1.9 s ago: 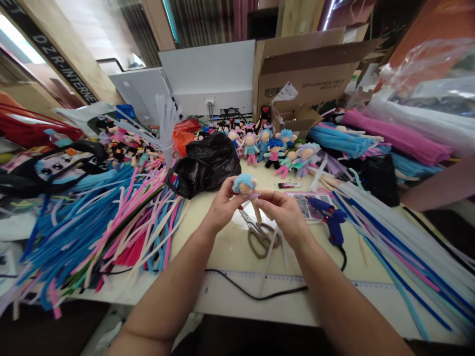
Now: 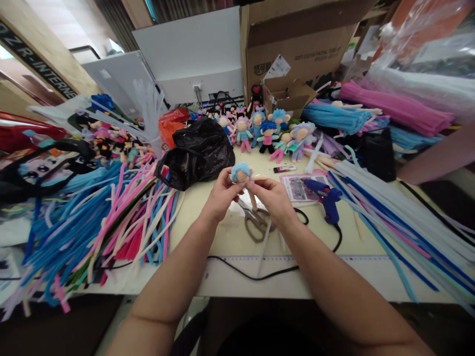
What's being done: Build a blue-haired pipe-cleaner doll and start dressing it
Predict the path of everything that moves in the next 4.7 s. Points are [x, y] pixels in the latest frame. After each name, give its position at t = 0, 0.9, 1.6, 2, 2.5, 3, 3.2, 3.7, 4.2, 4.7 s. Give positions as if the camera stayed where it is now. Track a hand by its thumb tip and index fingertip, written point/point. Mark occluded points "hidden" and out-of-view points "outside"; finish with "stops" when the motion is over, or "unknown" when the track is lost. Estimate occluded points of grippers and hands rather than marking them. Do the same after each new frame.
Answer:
blue-haired pipe-cleaner doll: [244, 181] [246, 181] [246, 182] [245, 182] [240, 182] [245, 186] [245, 188] [246, 189] stops
lavender pipe cleaner: [251, 184] [252, 184] [250, 184] [249, 185] [246, 182] [247, 190] [246, 190] [247, 192] stops
left hand: [247, 183]/[241, 174] [248, 183]/[242, 176] [246, 185]/[242, 177] [247, 186]/[242, 178] [242, 185]/[235, 173] [247, 191]/[241, 178] [248, 192]/[243, 179] [248, 194]/[244, 179] stops
right hand: [247, 183]/[247, 183] [247, 182]/[248, 184] [246, 185]/[247, 185] [246, 185]/[246, 185] [262, 177]/[264, 171] [245, 189]/[248, 191] [246, 188]/[250, 191] [247, 190]/[250, 192] stops

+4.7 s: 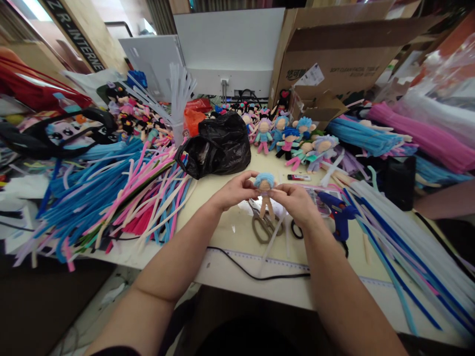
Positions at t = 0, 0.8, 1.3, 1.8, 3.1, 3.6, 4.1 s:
blue-haired pipe-cleaner doll: [265, 190] [281, 183] [277, 182] [277, 181] [275, 182] [273, 182] [270, 181]
lavender pipe cleaner: [265, 194] [251, 184] [246, 172] [256, 181] [278, 208] [272, 205] [269, 197]
left hand: [265, 196]/[264, 181] [243, 178]/[243, 177] [266, 179]/[261, 178] [264, 182]/[264, 181] [269, 187]/[261, 185] [266, 185]/[260, 185] [264, 184]/[259, 184]
right hand: [266, 191]/[268, 195] [279, 187]/[280, 186] [275, 185]/[277, 182] [271, 185]/[278, 190] [267, 185]/[268, 187] [267, 187]/[267, 188] [265, 189]/[264, 187]

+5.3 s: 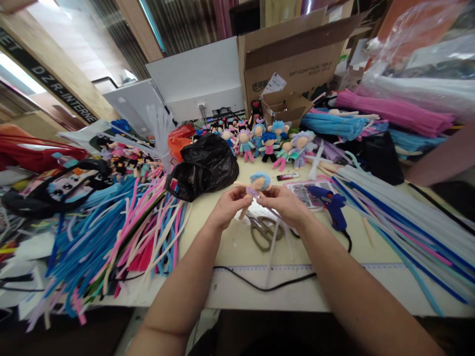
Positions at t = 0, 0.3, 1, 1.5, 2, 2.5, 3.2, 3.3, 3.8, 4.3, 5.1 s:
blue-haired pipe-cleaner doll: [256, 189] [257, 189] [255, 188] [256, 187] [252, 187] [256, 189] [256, 189] [257, 190] [257, 190] [254, 191] [257, 198]
lavender pipe cleaner: [252, 193] [253, 193] [252, 192] [252, 191] [251, 193] [254, 194] [254, 193] [254, 194] [255, 194] [253, 195] [255, 202]

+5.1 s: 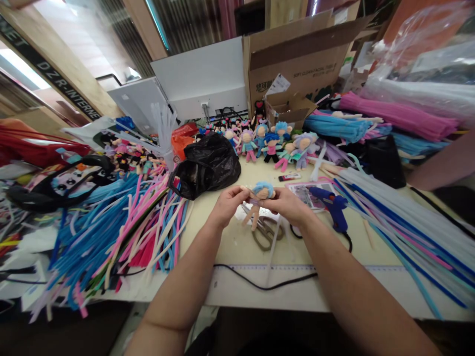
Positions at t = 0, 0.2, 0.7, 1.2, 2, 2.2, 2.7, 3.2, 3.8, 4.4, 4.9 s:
blue-haired pipe-cleaner doll: [259, 198] [260, 197] [267, 188] [265, 189] [306, 164] [307, 165] [270, 186] [262, 192] stops
lavender pipe cleaner: [257, 202] [257, 201] [265, 191] [263, 192] [305, 180] [306, 180] [267, 189] [261, 196] stops
left hand: [252, 191]/[251, 199] [250, 189]/[252, 195] [242, 191]/[244, 188] [248, 190]/[245, 195] [226, 184]/[224, 191] [239, 192]/[241, 197] [257, 201]/[257, 204] [260, 198]/[260, 198] stops
right hand: [254, 202]/[255, 203] [255, 202]/[257, 202] [263, 191]/[269, 194] [261, 191]/[268, 196] [302, 168]/[311, 175] [303, 170]/[312, 179] [266, 189]/[271, 193] [259, 195]/[262, 198] [259, 197]/[265, 200] [259, 195]/[262, 200] [259, 196]/[258, 197]

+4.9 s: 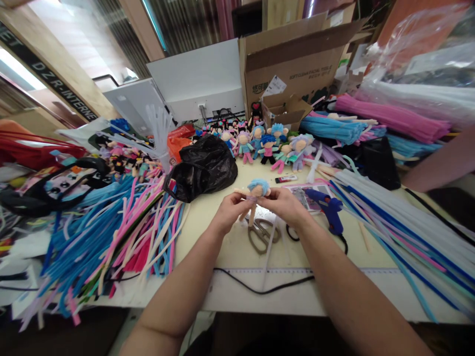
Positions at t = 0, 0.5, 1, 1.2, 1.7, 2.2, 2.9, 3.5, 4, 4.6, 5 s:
blue-haired pipe-cleaner doll: [255, 196] [247, 193] [249, 192] [255, 187] [254, 187] [257, 184] [257, 185] [256, 186] [244, 190] [247, 193] [248, 194]
lavender pipe cleaner: [253, 200] [259, 201] [262, 192] [272, 189] [276, 187] [279, 184] [280, 185] [276, 186] [265, 182] [271, 187] [271, 188]
left hand: [255, 200]/[254, 200] [247, 193]/[246, 194] [249, 193]/[249, 192] [252, 201]/[254, 192] [250, 200]/[247, 201] [250, 197]/[244, 211] [252, 202]/[252, 207] [255, 202]/[256, 197] [249, 194]/[249, 195] [254, 198]/[252, 194] [254, 201]/[252, 198]
right hand: [254, 199]/[254, 200] [262, 190]/[264, 189] [251, 194]/[255, 195] [257, 189]/[258, 191] [258, 189]/[260, 191] [262, 187]/[263, 189] [261, 187]/[263, 190] [259, 188]/[260, 190] [257, 188]/[253, 195] [253, 193]/[253, 193] [252, 195]/[256, 196]

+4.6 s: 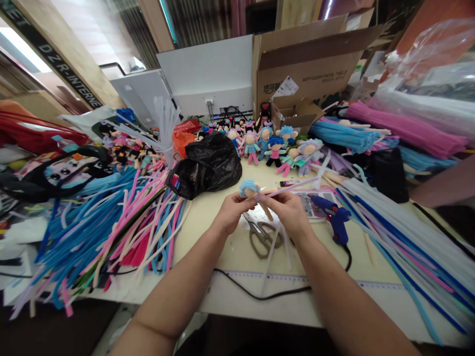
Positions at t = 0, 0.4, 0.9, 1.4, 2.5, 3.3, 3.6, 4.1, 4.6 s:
blue-haired pipe-cleaner doll: [253, 195] [253, 196] [258, 195] [256, 196] [244, 198] [241, 193] [236, 192] [235, 190] [235, 195]
lavender pipe cleaner: [279, 191] [279, 192] [283, 193] [280, 193] [272, 188] [262, 180] [249, 169] [239, 164] [230, 163]
left hand: [260, 200]/[258, 197] [260, 203]/[257, 200] [261, 202]/[261, 202] [260, 201]/[256, 205] [258, 201]/[252, 200] [248, 194]/[242, 183] [244, 192]/[243, 184] [238, 189]/[239, 180] [235, 195]/[240, 182]
right hand: [260, 196]/[260, 196] [259, 198]/[262, 198] [260, 197]/[261, 199] [259, 196]/[259, 200] [257, 198]/[258, 202] [270, 189]/[271, 196] [271, 192]/[268, 186] [287, 231]/[279, 224] [326, 220]/[331, 215]

